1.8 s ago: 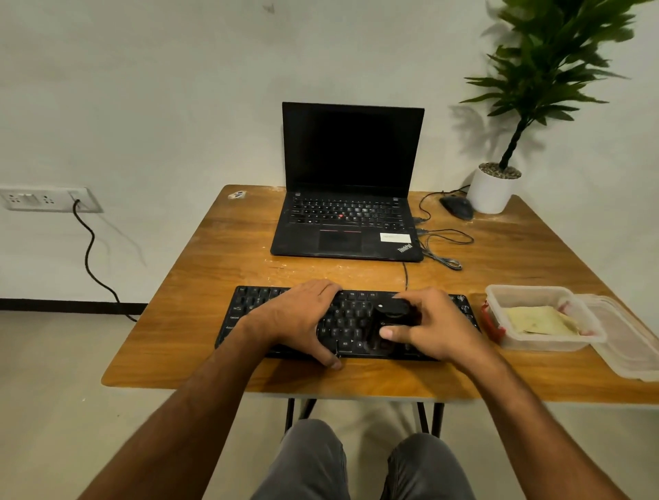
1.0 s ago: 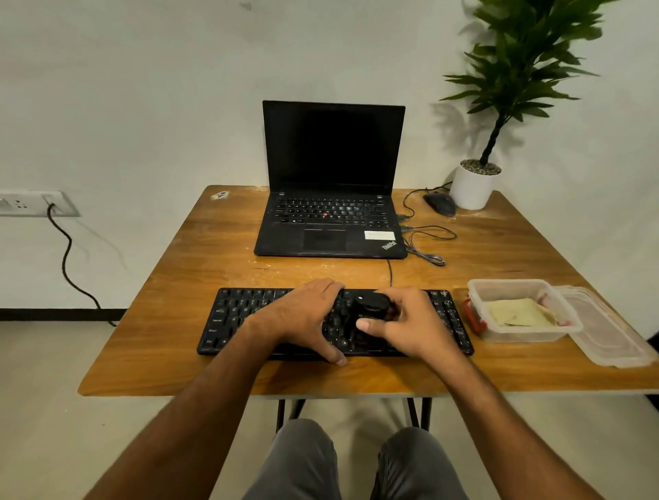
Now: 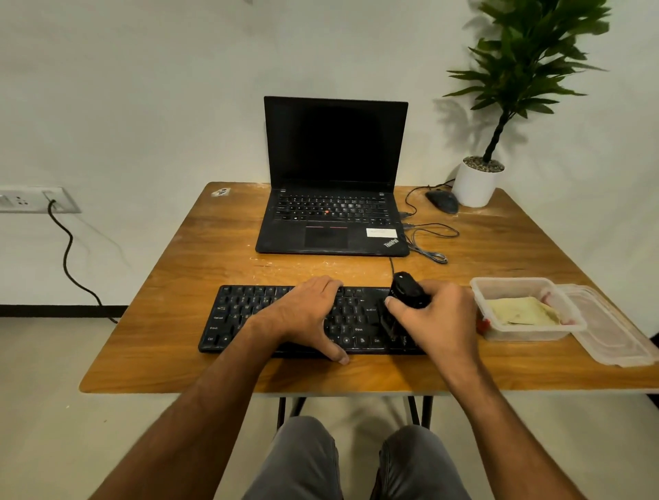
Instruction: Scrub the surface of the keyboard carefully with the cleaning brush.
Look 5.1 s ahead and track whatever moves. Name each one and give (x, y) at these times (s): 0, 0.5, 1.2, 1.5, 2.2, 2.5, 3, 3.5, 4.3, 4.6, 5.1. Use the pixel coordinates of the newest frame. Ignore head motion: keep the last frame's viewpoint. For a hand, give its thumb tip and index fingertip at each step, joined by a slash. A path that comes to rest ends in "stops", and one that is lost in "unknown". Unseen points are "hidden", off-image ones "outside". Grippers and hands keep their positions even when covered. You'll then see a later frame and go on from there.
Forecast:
black cleaning brush: (403, 300) (391, 286) (395, 308) (386, 268) (350, 313) (393, 306) (356, 296) (410, 265) (379, 260) (418, 263) (424, 275)
left hand: (348, 359)/(344, 281) (348, 360)/(345, 281) (348, 359)/(343, 282) (348, 358)/(344, 281) (346, 358)/(345, 290) (346, 358)/(344, 284) (345, 359)/(348, 292) (364, 361)/(359, 287) (367, 360)/(360, 292) (365, 361)/(363, 286) (367, 359)/(364, 284)
right hand: (389, 295)/(398, 296) (382, 281)/(391, 295) (383, 304)/(398, 318) (376, 262)/(384, 274) (343, 314)/(356, 322) (380, 303)/(389, 307) (346, 297)/(360, 308) (397, 258)/(408, 261) (372, 261)/(381, 267) (406, 259)/(419, 262) (410, 267)/(426, 270)

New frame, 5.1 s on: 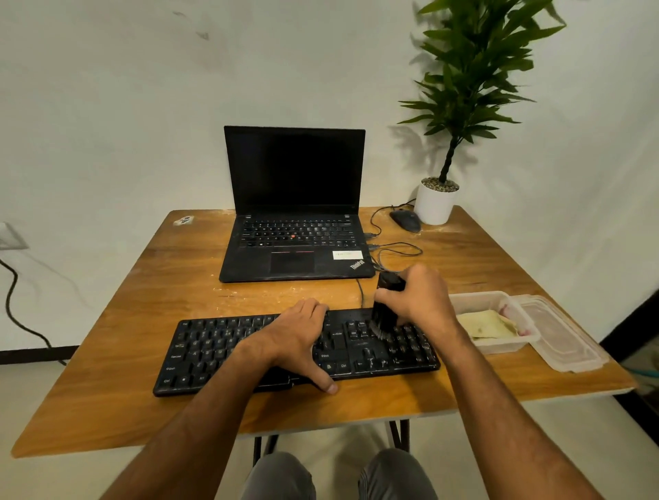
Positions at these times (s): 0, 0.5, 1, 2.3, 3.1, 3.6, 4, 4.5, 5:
black cleaning brush: (387, 297) (388, 296) (371, 296) (367, 305) (389, 299) (366, 331) (384, 328) (390, 326) (397, 335)
left hand: (336, 387)/(331, 308) (337, 388)/(331, 308) (337, 389)/(330, 312) (337, 387)/(331, 310) (335, 386)/(330, 307) (337, 387)/(332, 311) (336, 387)/(331, 312) (336, 387)/(332, 310) (353, 386)/(347, 312)
right hand: (373, 289)/(389, 291) (375, 292)/(389, 294) (358, 291)/(370, 295) (352, 299)/(366, 302) (376, 302)/(387, 288) (355, 342)/(358, 328) (371, 333)/(378, 323) (376, 326)/(388, 322) (380, 337)/(395, 337)

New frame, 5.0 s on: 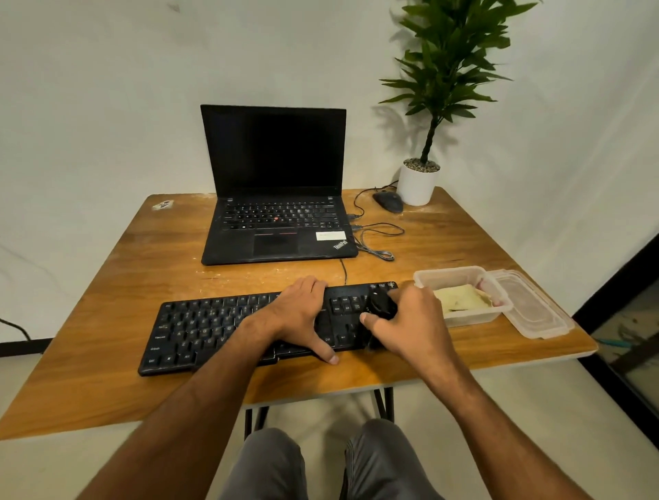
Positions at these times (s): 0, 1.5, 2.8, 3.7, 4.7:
black cleaning brush: (378, 308) (395, 289) (369, 257) (364, 267) (386, 272)
right hand: (361, 311)/(376, 310) (381, 282)/(396, 283) (364, 258)/(372, 252) (361, 268)/(370, 262) (379, 272)/(391, 269)

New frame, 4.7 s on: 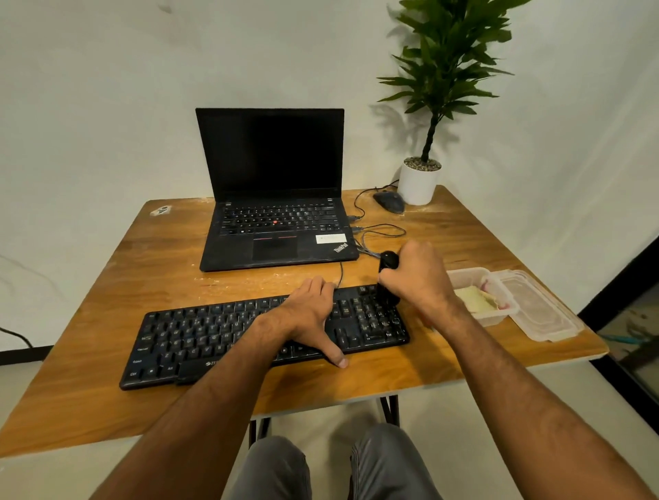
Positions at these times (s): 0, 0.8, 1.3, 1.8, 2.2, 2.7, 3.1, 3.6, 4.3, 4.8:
black cleaning brush: (387, 276) (396, 282) (406, 301) (411, 308) (415, 299) (389, 312) (393, 311) (386, 303) (380, 274) (393, 298)
right hand: (380, 276)/(392, 273) (386, 285)/(398, 286) (396, 294)/(410, 291) (399, 300)/(414, 300) (403, 297)/(415, 299) (378, 313)/(387, 307) (387, 312)/(391, 304) (376, 302)/(386, 291) (374, 271)/(387, 278) (383, 282)/(396, 283)

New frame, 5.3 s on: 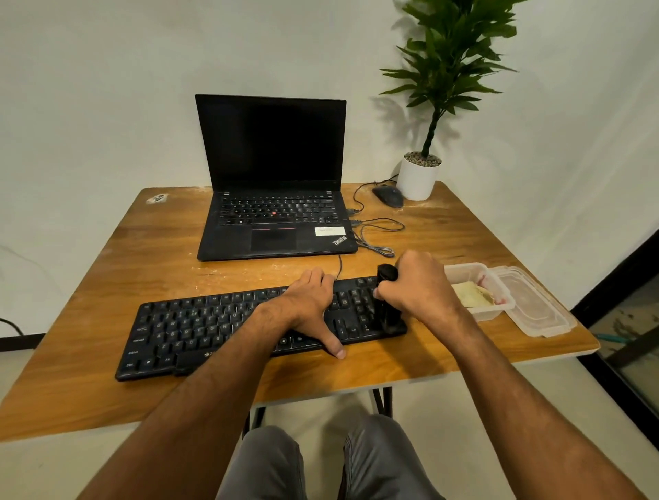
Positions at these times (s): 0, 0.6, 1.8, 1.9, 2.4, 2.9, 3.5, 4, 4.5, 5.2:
black cleaning brush: (387, 295) (373, 276) (369, 299) (366, 297) (368, 296) (370, 309) (377, 312) (405, 305) (371, 302) (389, 266)
right hand: (379, 285)/(395, 283) (364, 278)/(381, 280) (361, 294)/(377, 292) (360, 289)/(374, 288) (361, 299)/(374, 295) (362, 323)/(359, 302) (366, 309)/(381, 299) (400, 307)/(404, 297) (360, 303)/(374, 297) (383, 259)/(393, 263)

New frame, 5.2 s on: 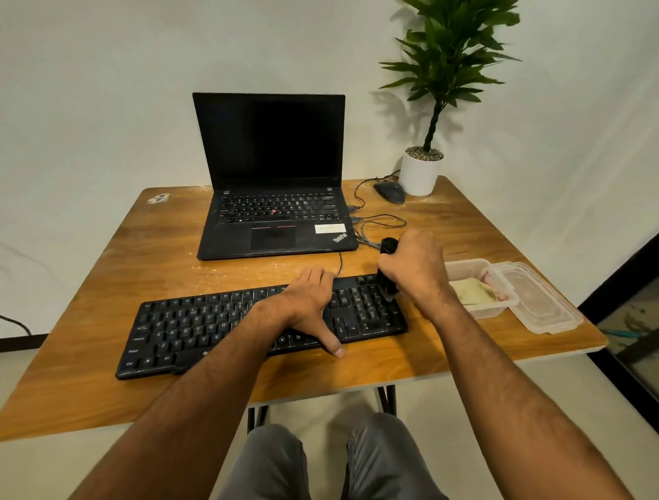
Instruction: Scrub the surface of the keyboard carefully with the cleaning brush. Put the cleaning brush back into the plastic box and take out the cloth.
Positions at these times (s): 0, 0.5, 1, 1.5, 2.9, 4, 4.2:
black cleaning brush: (388, 263) (378, 259) (367, 261) (348, 269) (489, 262) (551, 290) (561, 295)
left hand: (342, 352)/(336, 279) (346, 351)/(336, 279) (353, 294)/(331, 238) (347, 292)/(348, 257) (470, 272)/(478, 236) (471, 258)/(473, 252) (446, 273)/(447, 272)
right hand: (382, 256)/(393, 260) (376, 251)/(390, 245) (361, 262)/(371, 252) (334, 278)/(354, 252) (488, 287)/(497, 251) (515, 267)/(516, 254) (487, 273)/(480, 258)

